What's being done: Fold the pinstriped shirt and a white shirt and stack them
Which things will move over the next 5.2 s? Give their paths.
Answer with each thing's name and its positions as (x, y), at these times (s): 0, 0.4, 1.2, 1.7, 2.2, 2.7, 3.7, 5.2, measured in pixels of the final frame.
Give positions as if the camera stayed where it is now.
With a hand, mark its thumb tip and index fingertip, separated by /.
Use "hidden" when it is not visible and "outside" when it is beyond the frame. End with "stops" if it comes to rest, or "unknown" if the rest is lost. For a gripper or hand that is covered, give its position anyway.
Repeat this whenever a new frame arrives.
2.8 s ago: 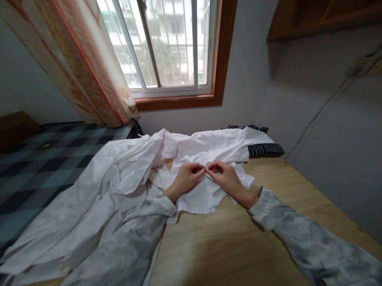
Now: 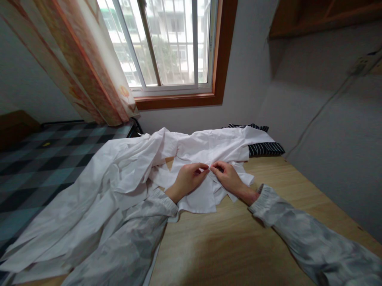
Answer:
white long-sleeved shirt: (208, 160) (208, 161) (208, 160) (209, 160) (209, 160) (205, 161) (197, 164) (193, 162)
left hand: (208, 171)/(209, 170) (209, 171)/(209, 170) (207, 170)/(208, 169) (206, 175)/(207, 169) (214, 185)/(220, 178) (200, 182)/(198, 183) (202, 161)/(196, 168) (176, 161)/(182, 155)
right hand: (211, 167)/(209, 170) (210, 168)/(209, 171) (209, 168)/(211, 172) (232, 149)/(235, 140) (245, 146)/(244, 147) (236, 145)/(234, 147) (210, 175)/(207, 177) (214, 142)/(217, 148)

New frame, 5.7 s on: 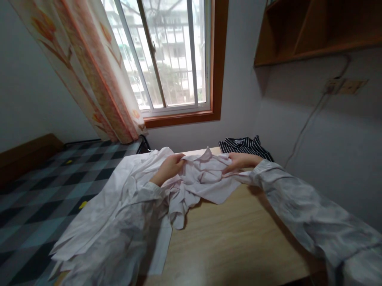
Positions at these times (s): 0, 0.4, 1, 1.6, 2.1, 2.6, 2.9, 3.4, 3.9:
white long-sleeved shirt: (200, 176) (193, 163) (199, 188) (201, 192) (202, 177) (202, 178) (202, 177) (197, 178) (196, 172)
left hand: (185, 160)/(187, 164) (176, 146)/(173, 153) (191, 166)/(194, 161) (193, 178)/(193, 176) (187, 148)/(187, 152) (185, 150)/(185, 157) (187, 158)/(184, 164) (169, 161)/(165, 162) (177, 162)/(174, 166)
right hand: (222, 172)/(221, 168) (224, 141)/(223, 146) (217, 164)/(212, 159) (215, 176)/(211, 174) (212, 147)/(215, 151) (213, 150)/(217, 157) (216, 149)/(218, 154) (226, 164)/(230, 162) (229, 142)/(232, 145)

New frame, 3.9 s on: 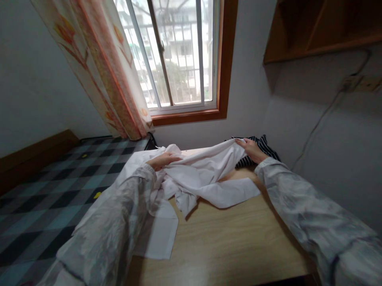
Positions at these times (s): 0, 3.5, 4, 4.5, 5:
white long-sleeved shirt: (202, 168) (205, 160) (208, 160) (212, 160) (211, 163)
left hand: (183, 158)/(180, 162) (159, 166)/(153, 168) (158, 164)/(152, 165) (142, 149)/(139, 152) (144, 147)/(143, 144)
right hand: (235, 140)/(238, 143) (254, 160)/(262, 158) (262, 153)/(264, 154) (281, 131)/(282, 134) (269, 138)/(275, 133)

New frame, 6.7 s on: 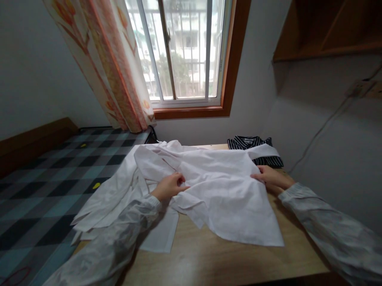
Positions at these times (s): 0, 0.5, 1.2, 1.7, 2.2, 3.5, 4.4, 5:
white long-sleeved shirt: (221, 189) (222, 195) (216, 196) (216, 178) (213, 178) (216, 173) (217, 182) (218, 180)
left hand: (190, 186)/(184, 185) (185, 186)/(181, 187) (183, 155)/(179, 154) (178, 147)/(176, 141) (190, 196)/(192, 186) (180, 180)/(176, 181) (176, 212)/(165, 213) (181, 207)/(174, 205)
right hand: (249, 179)/(250, 176) (251, 162)/(261, 168) (239, 152)/(236, 151) (235, 142)/(238, 133) (226, 183)/(221, 171) (261, 200)/(254, 194) (284, 200)/(279, 200) (283, 204)/(284, 204)

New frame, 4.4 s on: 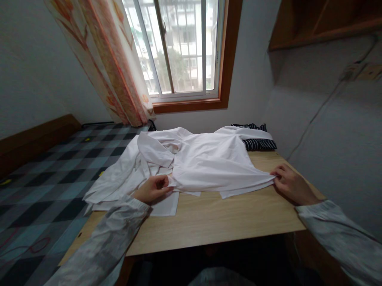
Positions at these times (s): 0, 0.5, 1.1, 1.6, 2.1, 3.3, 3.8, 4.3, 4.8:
left hand: (174, 188)/(164, 190) (178, 183)/(173, 183) (184, 174)/(176, 176) (178, 184)/(173, 180) (177, 179)/(170, 175) (175, 189)/(178, 183) (175, 182)/(170, 187) (181, 172)/(172, 175) (183, 174)/(179, 168)
right hand: (274, 177)/(270, 177) (273, 181)/(274, 180) (260, 169)/(262, 170) (250, 168)/(259, 175) (253, 165)/(259, 168) (251, 165)/(258, 168) (251, 162)/(257, 167) (252, 162)/(255, 166) (251, 166)/(255, 160)

